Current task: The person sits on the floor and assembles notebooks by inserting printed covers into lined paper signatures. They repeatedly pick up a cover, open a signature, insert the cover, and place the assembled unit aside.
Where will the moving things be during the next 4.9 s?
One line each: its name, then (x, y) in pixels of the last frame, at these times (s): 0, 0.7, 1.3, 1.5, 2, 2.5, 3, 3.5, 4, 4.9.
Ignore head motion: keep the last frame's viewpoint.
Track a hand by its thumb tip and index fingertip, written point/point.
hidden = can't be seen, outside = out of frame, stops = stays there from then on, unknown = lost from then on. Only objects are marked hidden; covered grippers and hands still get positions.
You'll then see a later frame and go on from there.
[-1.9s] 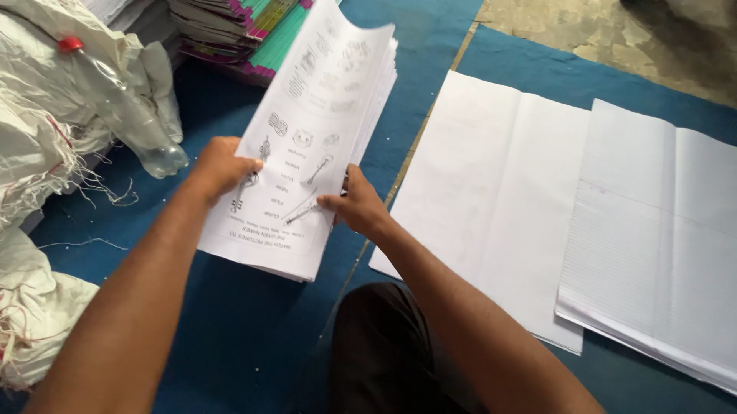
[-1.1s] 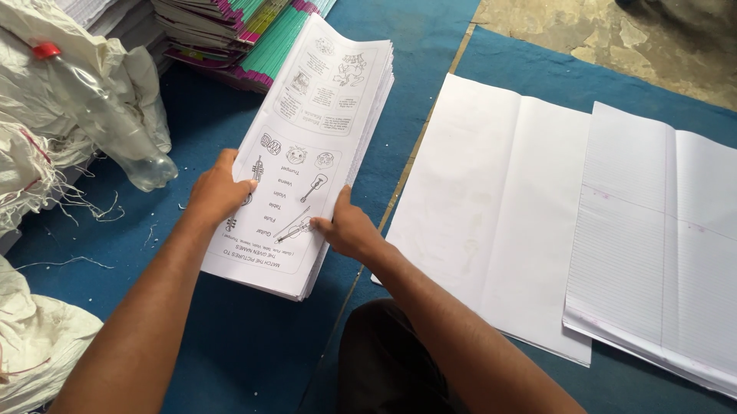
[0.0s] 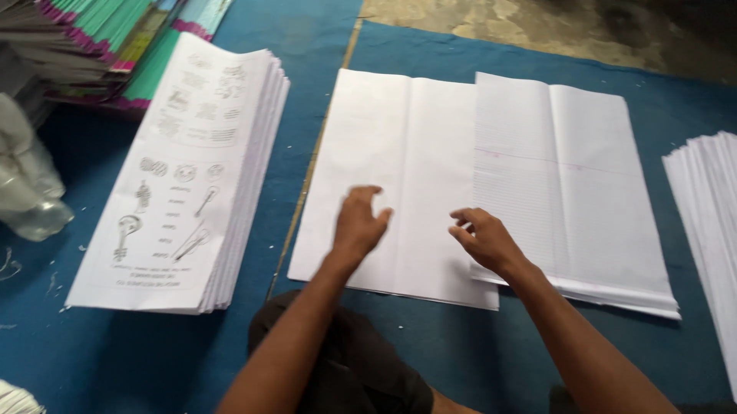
left hand: (389, 211)/(378, 189) (477, 273)/(476, 257) (470, 274)/(473, 253) (469, 275)/(472, 252) (471, 274)/(471, 250) (471, 268)/(458, 248) (473, 271)/(461, 247) (466, 264)/(460, 248) (472, 263)/(461, 252) (483, 272)/(489, 270)
right hand: (452, 229)/(454, 217) (500, 283)/(509, 275) (500, 285)/(510, 277) (499, 284)/(510, 275) (491, 283)/(492, 273) (488, 278)/(491, 274) (488, 279)/(492, 272) (487, 276)/(491, 274) (489, 272)/(490, 271) (493, 258)/(499, 267)

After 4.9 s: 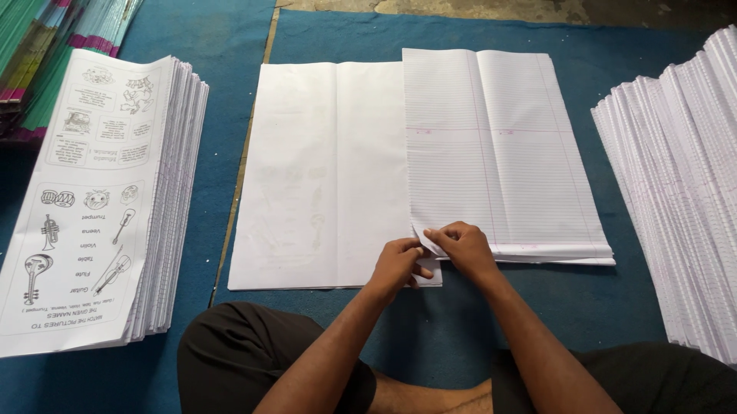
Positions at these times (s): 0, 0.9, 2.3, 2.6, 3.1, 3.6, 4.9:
left hand: (418, 249)/(427, 246) (424, 252)/(430, 246) (423, 234)/(419, 241) (424, 235)/(420, 241) (427, 237)/(422, 245) (424, 232)/(422, 244) (417, 235)/(417, 245)
right hand: (427, 233)/(437, 241) (433, 240)/(435, 243) (500, 257)/(523, 239) (508, 253)/(523, 243) (508, 251)/(526, 240) (547, 216)/(565, 208) outside

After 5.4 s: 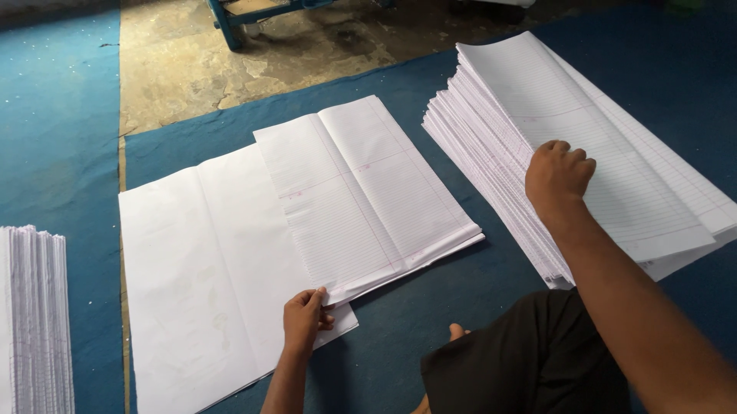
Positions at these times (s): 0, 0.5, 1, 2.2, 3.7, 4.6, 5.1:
large lined paper sheets: (359, 190) (361, 190) (361, 189) (334, 198) (330, 198) (329, 200) (339, 171)
folded lined paper signature: (587, 138) (564, 137) (490, 130) (402, 155) (398, 171) stops
left hand: (322, 289)/(328, 296) (324, 288)/(331, 294) (324, 288)/(331, 294) (331, 289)/(331, 293) (330, 294)/(329, 298) (328, 289)/(329, 296) (391, 231)/(389, 236)
right hand: (537, 175)/(560, 146) (541, 181)/(561, 156) (497, 132)/(502, 114) (435, 164)/(434, 158) (438, 191)/(446, 168) (413, 190)/(419, 170) (361, 219)/(390, 225)

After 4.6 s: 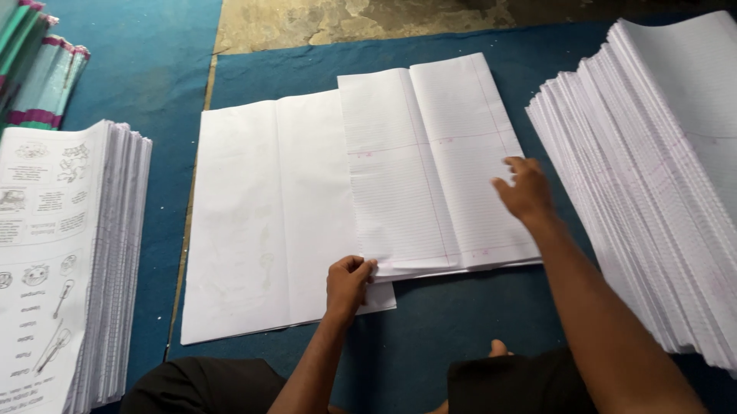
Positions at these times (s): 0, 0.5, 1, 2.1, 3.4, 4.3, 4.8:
large lined paper sheets: (397, 170) (418, 143) (487, 151) (477, 155) (445, 165) (340, 189) (334, 188)
left hand: (374, 262)/(373, 270) (459, 224)/(454, 228) (465, 243)/(462, 245) (477, 241)/(473, 244) (433, 256)/(420, 250) (194, 286)/(190, 283) (196, 293)/(187, 291)
right hand: (493, 181)/(506, 159) (428, 202)/(458, 215) (535, 204)/(552, 198) (527, 221)/(542, 216) (477, 220)/(479, 212) (376, 247)/(376, 240) (372, 251)/(373, 244)

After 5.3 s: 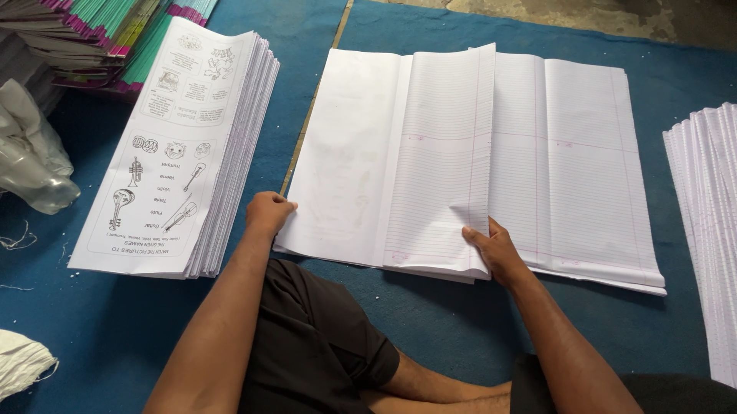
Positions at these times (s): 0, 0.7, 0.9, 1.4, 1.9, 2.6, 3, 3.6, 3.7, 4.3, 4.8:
printed cover sheet: (363, 155) (360, 154) (360, 154) (363, 155) (363, 154) (358, 150) (357, 154) (366, 145) (371, 145) (406, 144) (417, 156)
large lined paper sheets: (444, 159) (445, 158) (445, 159) (443, 159) (443, 159) (438, 154) (437, 155) (433, 154) (435, 154) (450, 156) (461, 162)
left hand: (296, 207)/(287, 207) (290, 189)/(289, 205) (292, 197)/(289, 200) (298, 208)/(291, 204) (303, 204)/(294, 201) (334, 194)/(299, 166) (316, 192)/(309, 189) (350, 175)/(354, 183) (360, 173)/(364, 184) (407, 186)/(408, 194) (432, 206)/(435, 212)

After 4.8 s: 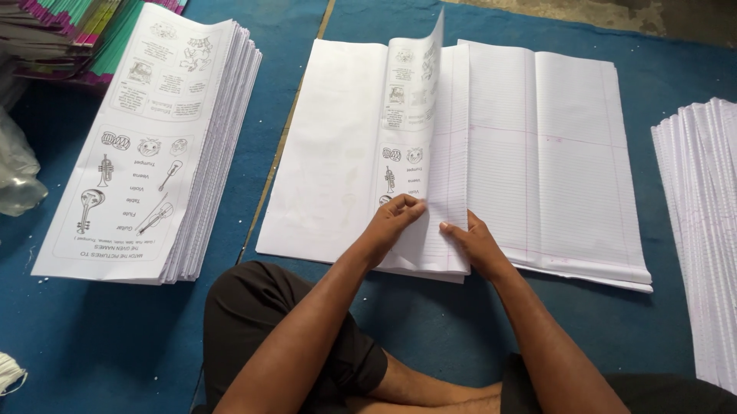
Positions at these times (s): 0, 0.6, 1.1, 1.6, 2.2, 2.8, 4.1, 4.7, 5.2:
printed cover sheet: (408, 153) (421, 155) (421, 155) (421, 156) (406, 153) (404, 148) (405, 99) (426, 75) (441, 58)
left hand: (422, 205)/(425, 210) (429, 220)/(426, 221) (367, 201)/(367, 203) (386, 204)/(390, 206) (360, 189)/(364, 190) (356, 191)/(361, 190) (360, 116)/(368, 121) (369, 100)/(374, 103) (369, 122)/(373, 124)
right hand: (443, 225)/(445, 217) (447, 219)/(443, 222) (448, 222)/(447, 224) (446, 223)/(444, 225) (454, 210)/(444, 223) (447, 209)/(442, 221) (448, 178)/(443, 158) (457, 119)/(463, 96) (462, 116)/(466, 94)

